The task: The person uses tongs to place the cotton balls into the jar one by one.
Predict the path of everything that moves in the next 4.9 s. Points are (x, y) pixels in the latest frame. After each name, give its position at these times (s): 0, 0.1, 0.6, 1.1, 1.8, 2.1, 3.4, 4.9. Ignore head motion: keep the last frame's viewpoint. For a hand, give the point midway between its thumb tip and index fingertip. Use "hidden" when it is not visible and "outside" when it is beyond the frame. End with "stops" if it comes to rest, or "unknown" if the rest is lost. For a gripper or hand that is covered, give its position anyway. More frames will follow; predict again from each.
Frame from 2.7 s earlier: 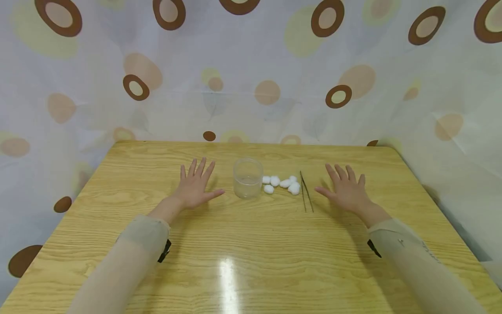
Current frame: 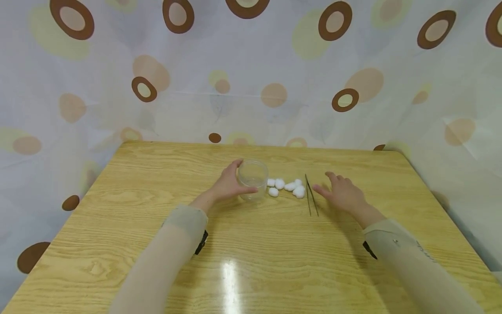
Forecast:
metal tongs: (310, 194) (310, 194) (310, 194) (310, 194) (310, 195) (311, 195) (327, 181) (321, 175)
right hand: (323, 179) (322, 179) (320, 181) (315, 183) (312, 191) (313, 192) (326, 177) (322, 170)

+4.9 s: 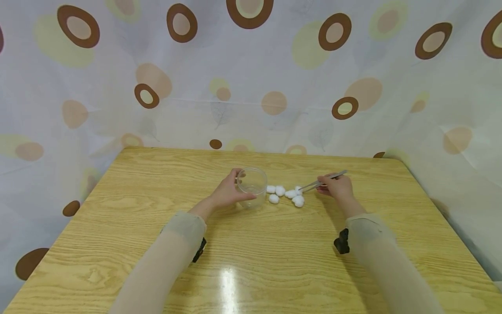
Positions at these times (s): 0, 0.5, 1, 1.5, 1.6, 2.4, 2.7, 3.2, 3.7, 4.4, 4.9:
metal tongs: (322, 181) (321, 183) (326, 181) (328, 179) (328, 179) (321, 171) (315, 167) (306, 163) (297, 161) (285, 161) (284, 161)
white cotton ball: (298, 189) (297, 190) (300, 185) (300, 181) (300, 180) (292, 173) (286, 169) (276, 166) (268, 165) (256, 167) (259, 187)
right hand: (323, 176) (322, 177) (328, 175) (330, 174) (331, 174) (323, 166) (318, 162) (307, 158) (300, 157) (288, 156) (286, 155)

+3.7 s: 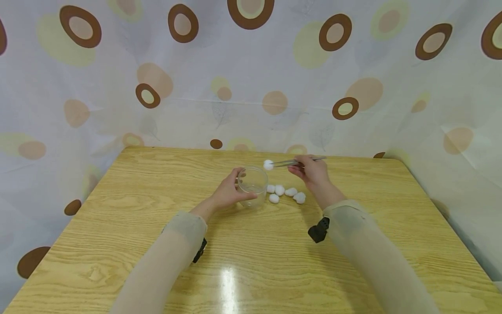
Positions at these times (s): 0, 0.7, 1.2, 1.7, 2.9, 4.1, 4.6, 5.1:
metal tongs: (297, 161) (285, 161) (284, 161) (291, 161) (316, 168) (331, 184) (330, 187) (326, 189)
white cotton ball: (268, 165) (257, 167) (259, 187) stops
right hand: (300, 157) (288, 156) (287, 155) (290, 155) (314, 163) (329, 179) (327, 182) (324, 184)

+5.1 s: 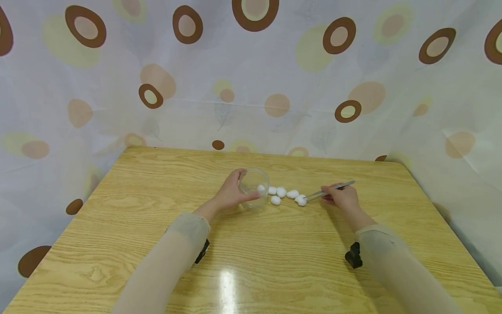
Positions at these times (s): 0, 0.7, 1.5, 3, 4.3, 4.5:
metal tongs: (328, 191) (325, 191) (329, 191) (328, 178) (305, 163) (301, 162)
white cotton ball: (301, 200) (300, 200) (302, 199) (298, 185) (275, 170) (271, 169)
right hand: (327, 186) (324, 186) (329, 185) (328, 174) (306, 159) (302, 158)

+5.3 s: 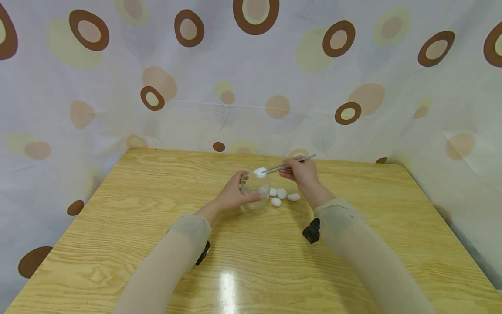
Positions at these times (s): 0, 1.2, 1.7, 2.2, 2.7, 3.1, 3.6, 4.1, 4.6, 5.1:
metal tongs: (289, 165) (289, 166) (299, 166) (307, 169) (316, 176) (324, 182) (323, 187) stops
white cotton ball: (260, 173) (248, 188) stops
right hand: (290, 161) (290, 160) (299, 162) (306, 164) (317, 171) (323, 177) (322, 182) stops

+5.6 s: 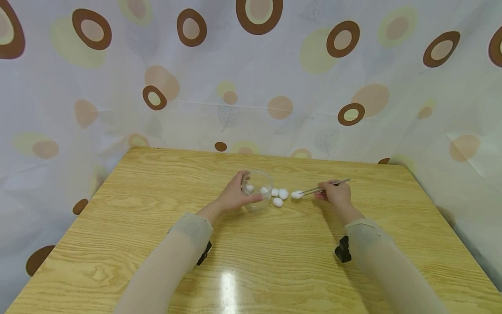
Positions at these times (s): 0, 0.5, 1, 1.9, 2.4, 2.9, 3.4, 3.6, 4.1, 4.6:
metal tongs: (324, 188) (327, 185) (329, 181) (326, 174) (323, 171) (313, 168) (300, 164) (296, 164) (291, 164) (290, 165)
white cotton ball: (297, 194) (299, 191) (300, 187) (295, 180) (292, 177) (282, 174) (270, 172) (266, 173) (262, 173) (256, 191)
right hand: (325, 182) (327, 180) (329, 176) (326, 169) (322, 167) (311, 163) (300, 161) (297, 160) (292, 161) (291, 160)

